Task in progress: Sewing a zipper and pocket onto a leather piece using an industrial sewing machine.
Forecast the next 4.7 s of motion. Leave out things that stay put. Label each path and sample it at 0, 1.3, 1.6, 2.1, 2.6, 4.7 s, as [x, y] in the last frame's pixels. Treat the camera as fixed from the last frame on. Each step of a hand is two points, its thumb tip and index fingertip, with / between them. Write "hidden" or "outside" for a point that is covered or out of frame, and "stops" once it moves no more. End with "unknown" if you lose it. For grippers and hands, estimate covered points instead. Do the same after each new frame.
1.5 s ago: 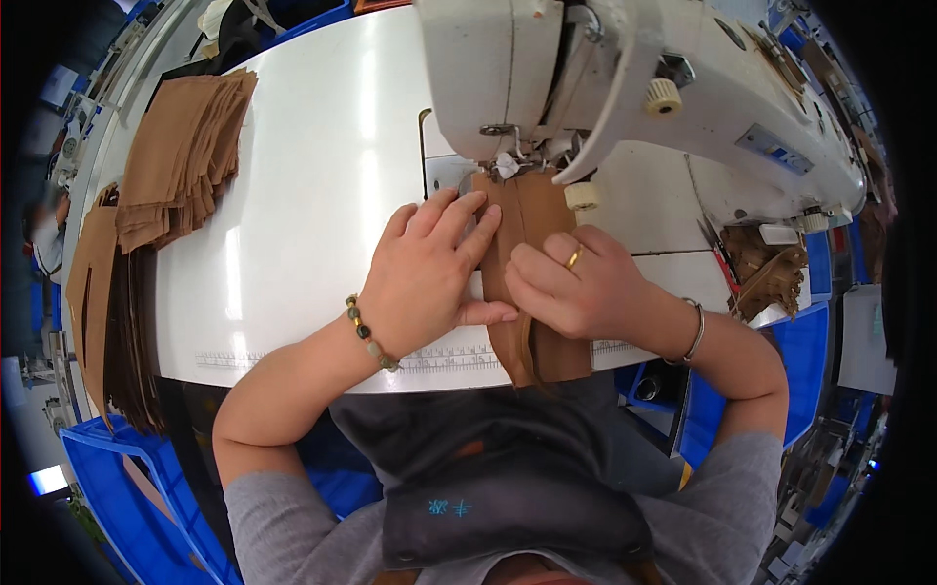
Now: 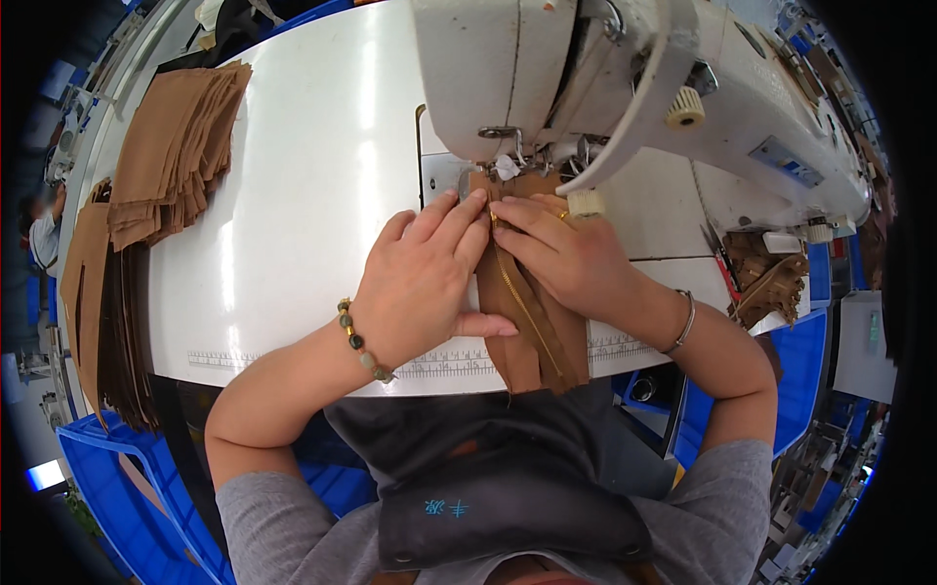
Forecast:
left hand: [503, 329]/[479, 214] [502, 328]/[479, 203] [499, 327]/[480, 203] [503, 326]/[489, 200] [508, 325]/[490, 202] [503, 323]/[502, 253]
right hand: [522, 255]/[504, 229] [519, 272]/[501, 222] [523, 272]/[500, 221] [525, 274]/[509, 225] [529, 259]/[513, 217] [513, 260]/[498, 216]

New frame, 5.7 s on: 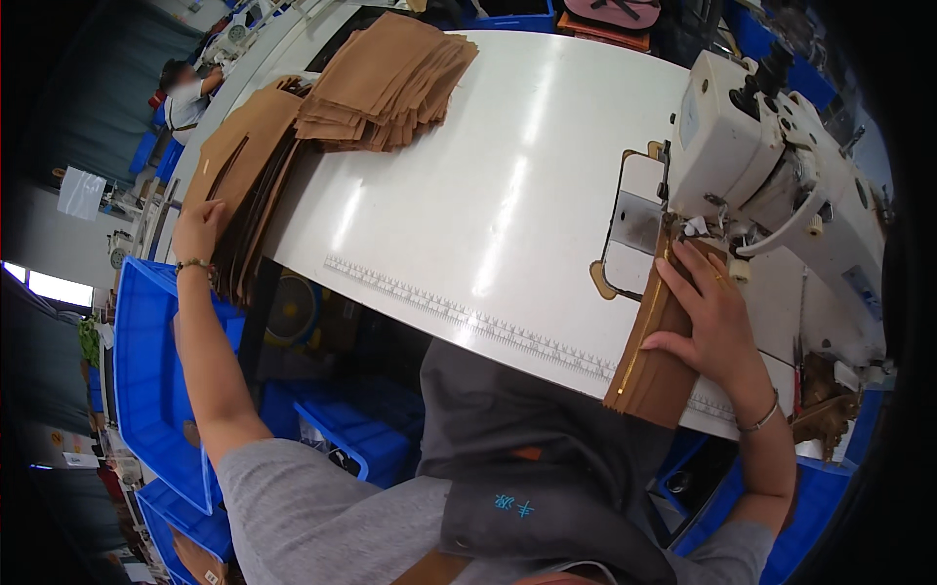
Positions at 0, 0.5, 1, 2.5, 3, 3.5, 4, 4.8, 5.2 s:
brown fabric pocket with gold zipper: [662, 329] [664, 325] [664, 327] hidden hidden hidden hidden hidden [622, 339]
brown leather panel with slot: [234, 164] [237, 158] [234, 164] [714, 384] [660, 371] [678, 366] [665, 373] [779, 361] [657, 362]
left hand: [222, 203]/[216, 199] [222, 207]/[220, 194] [228, 211]/[225, 194] [638, 348]/[672, 291] [617, 275]/[629, 214] [622, 317]/[646, 256] [632, 272]/[617, 248] [651, 286]/[629, 261] [624, 236]/[626, 210]
right hand: [643, 348]/[665, 262] [641, 346]/[664, 260] [643, 348]/[665, 262] [653, 327]/[659, 259] [656, 324]/[658, 262] [648, 329]/[659, 260] [651, 322]/[658, 259] [646, 318]/[647, 272] [660, 317]/[660, 283]

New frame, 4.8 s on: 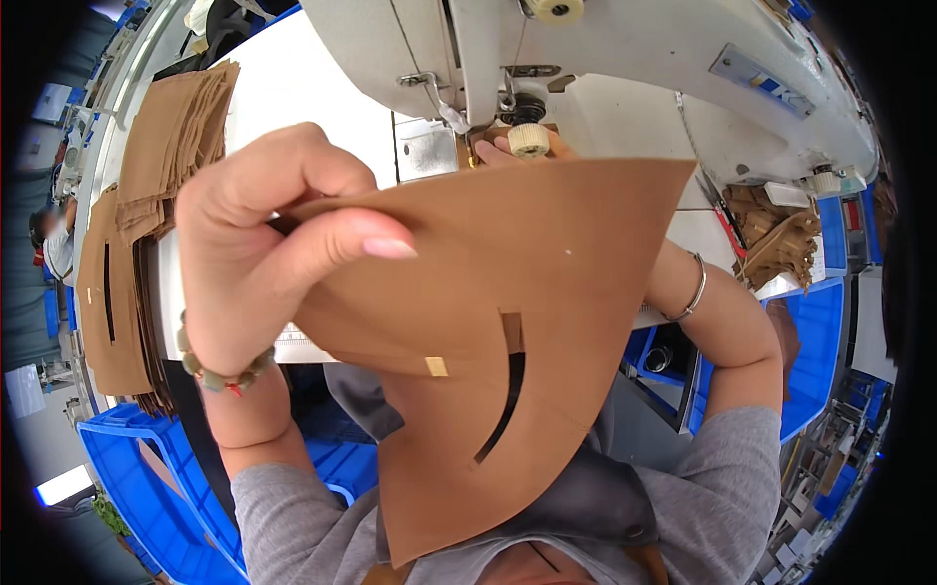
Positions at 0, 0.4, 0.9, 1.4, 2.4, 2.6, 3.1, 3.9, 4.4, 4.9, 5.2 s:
brown fabric pocket with gold zipper: hidden [483, 273] [489, 271] [488, 270] [489, 249] stops
brown leather panel with slot: [490, 336] [452, 319] [455, 328] [452, 325] [454, 261] [452, 260] stops
left hand: [409, 228]/[367, 217] [427, 169]/[413, 142] [452, 216]/[462, 158] [455, 211]/[462, 158] [451, 196]/[445, 150] [452, 210]/[450, 149] [450, 214]/[457, 159] [450, 210]/[463, 162] [464, 206]/[464, 163] [466, 212]/[463, 162] [468, 213]/[461, 159]
right hand: [495, 239]/[472, 191] [517, 229]/[497, 194] [515, 235]/[487, 181] [521, 233]/[493, 184] [513, 248]/[477, 187] [516, 246]/[480, 188] [514, 242]/[481, 185] [516, 242]/[482, 186] [556, 191]/[552, 164] [489, 215]/[489, 156] [493, 214]/[484, 151]

